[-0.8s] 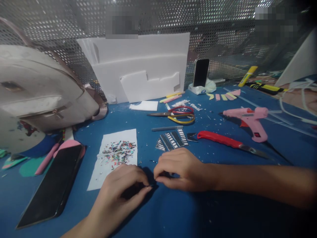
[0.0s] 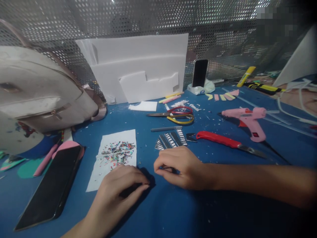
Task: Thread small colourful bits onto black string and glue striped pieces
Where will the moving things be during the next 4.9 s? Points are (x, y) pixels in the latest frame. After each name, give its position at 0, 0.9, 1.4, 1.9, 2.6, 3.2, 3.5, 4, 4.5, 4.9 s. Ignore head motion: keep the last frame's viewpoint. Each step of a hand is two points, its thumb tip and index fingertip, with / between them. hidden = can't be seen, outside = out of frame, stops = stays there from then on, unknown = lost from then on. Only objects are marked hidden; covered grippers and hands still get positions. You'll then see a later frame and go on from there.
thin black string: (154, 173) (153, 171) (153, 171) (152, 173) (151, 175) (151, 181) (151, 185) (151, 184) (151, 184) (152, 181)
tiny colourful bead: (150, 184) (149, 184) (149, 185) (149, 186) (151, 189) (152, 192) (152, 192) (152, 190) (151, 188) (150, 187)
left hand: (147, 183)/(150, 186) (147, 184)/(150, 187) (147, 185)/(150, 188) (146, 186)/(150, 189) (147, 188)/(151, 194) (151, 191)/(153, 197) (152, 190)/(154, 196) (150, 189)/(156, 194) (150, 187)/(155, 194) (150, 189)/(151, 196)
right hand: (159, 172)/(159, 174) (157, 169)/(158, 171) (157, 169)/(157, 171) (158, 171)/(156, 173) (159, 172)/(156, 173) (157, 177)/(156, 179) (157, 180)/(157, 183) (157, 178)/(156, 181) (158, 181)/(155, 181) (157, 181)/(155, 179)

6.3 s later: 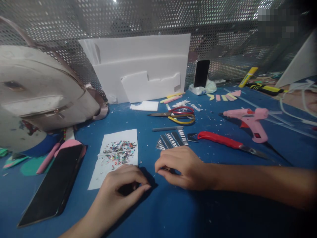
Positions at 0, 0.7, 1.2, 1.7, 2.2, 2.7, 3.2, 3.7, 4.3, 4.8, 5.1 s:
thin black string: (155, 173) (155, 174) (154, 176) (156, 171) (155, 172) (155, 172) (155, 172) (155, 172) (155, 178) (154, 185) (154, 188)
left hand: (150, 184)/(150, 192) (145, 183)/(151, 192) (147, 184)/(153, 192) (147, 183)/(154, 186) (148, 183)/(154, 187) (148, 183)/(154, 188) (148, 183)/(154, 188) (149, 182)/(155, 187) (149, 183)/(154, 188) (150, 186)/(155, 193) (150, 188)/(153, 196)
right hand: (162, 172)/(160, 174) (161, 171)/(158, 174) (160, 174)/(158, 175) (161, 170)/(161, 173) (160, 170)/(160, 174) (160, 171)/(159, 174) (160, 170)/(160, 174) (160, 170)/(159, 173) (160, 174)/(159, 178) (157, 185)/(158, 182) (158, 188)/(156, 184)

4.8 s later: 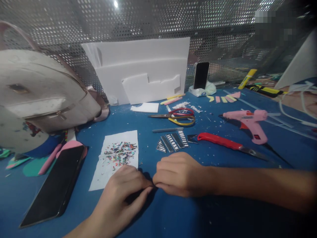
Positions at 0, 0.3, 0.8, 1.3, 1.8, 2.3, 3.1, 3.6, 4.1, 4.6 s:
thin black string: (154, 186) (154, 189) (154, 190) (157, 187) (157, 190) (158, 191) (158, 190) (158, 191) (158, 192) (156, 197)
left hand: (151, 187)/(156, 194) (151, 189)/(154, 196) (148, 192)/(154, 197) (150, 205)/(160, 203) (154, 208)/(162, 211) (157, 211)/(166, 213) (155, 210)/(163, 211) (157, 210)/(166, 209) (158, 211)/(165, 211) (153, 210)/(159, 209)
right hand: (157, 186)/(158, 183) (158, 188)/(157, 185) (158, 186)/(158, 186) (160, 184)/(157, 184) (161, 189)/(158, 190) (162, 190)/(160, 192) (161, 189)/(158, 190) (159, 189)/(156, 189) (159, 189)/(158, 189) (159, 196)/(157, 194)

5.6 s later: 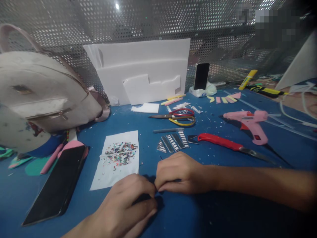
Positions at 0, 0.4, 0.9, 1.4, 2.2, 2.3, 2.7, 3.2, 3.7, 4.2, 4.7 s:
thin black string: (158, 192) (157, 187) (156, 189) (157, 191) (157, 191) (157, 191) (157, 191) (157, 190) (157, 189) (158, 177) (161, 159)
tiny colourful bead: hidden hidden hidden hidden hidden hidden hidden (114, 146) (115, 146) (151, 176) (155, 167)
left hand: (149, 206)/(159, 208) (155, 206)/(159, 210) (117, 152)/(123, 146) (109, 149)/(112, 150) (108, 149)/(109, 149) (109, 148)/(110, 149) (111, 148)/(111, 147) (111, 148)/(111, 148) (112, 150)/(114, 149) (149, 176)/(149, 176) (152, 168)/(155, 170)
right hand: (160, 192)/(157, 191) (159, 187)/(159, 188) (161, 185)/(159, 187) (161, 187)/(159, 190) (162, 188)/(160, 191) (161, 189)/(160, 190) (162, 189)/(160, 190) (162, 188)/(161, 190) (161, 186)/(159, 188) (163, 175)/(162, 175) (166, 160)/(167, 161)

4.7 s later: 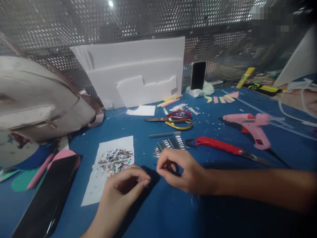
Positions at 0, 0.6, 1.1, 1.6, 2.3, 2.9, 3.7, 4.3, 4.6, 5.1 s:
thin black string: (156, 171) (156, 169) (156, 169) (155, 169) (156, 169) (155, 170) (155, 192) (159, 199) (159, 200) (159, 203)
tiny colourful bead: (150, 180) (149, 179) (148, 179) (148, 180) (148, 179) (149, 180) (155, 194) hidden hidden hidden
left hand: (147, 181)/(149, 183) (145, 179)/(145, 178) (145, 179)/(144, 179) (145, 180)/(145, 179) (146, 179)/(145, 180) (147, 180)/(147, 182) (155, 192)/(152, 199) (158, 202)/(160, 212) (160, 202)/(161, 213) (162, 204)/(162, 218)
right hand: (161, 172)/(162, 174) (163, 173)/(163, 174) (163, 173)/(164, 173) (163, 173)/(163, 173) (162, 174)/(163, 174) (162, 174)/(163, 175) (160, 191)/(157, 192) (163, 196)/(159, 196) (164, 197)/(160, 200) (163, 201)/(161, 204)

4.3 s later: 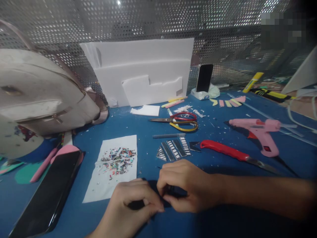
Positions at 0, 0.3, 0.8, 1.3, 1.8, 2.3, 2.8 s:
thin black string: (162, 201) (162, 202) (163, 205) (163, 194) (160, 184) (161, 193) (150, 185)
left hand: (161, 203)/(164, 215) (164, 204)/(164, 215) (167, 206)/(166, 221) (159, 192)/(159, 194) (157, 188)/(157, 180) (153, 193)/(160, 195) (146, 187)/(149, 190)
right hand: (167, 198)/(163, 198) (168, 199)/(164, 202) (167, 204)/(164, 206) (169, 194)/(167, 197) (167, 184)/(166, 186) (163, 191)/(163, 193) (152, 183)/(151, 182)

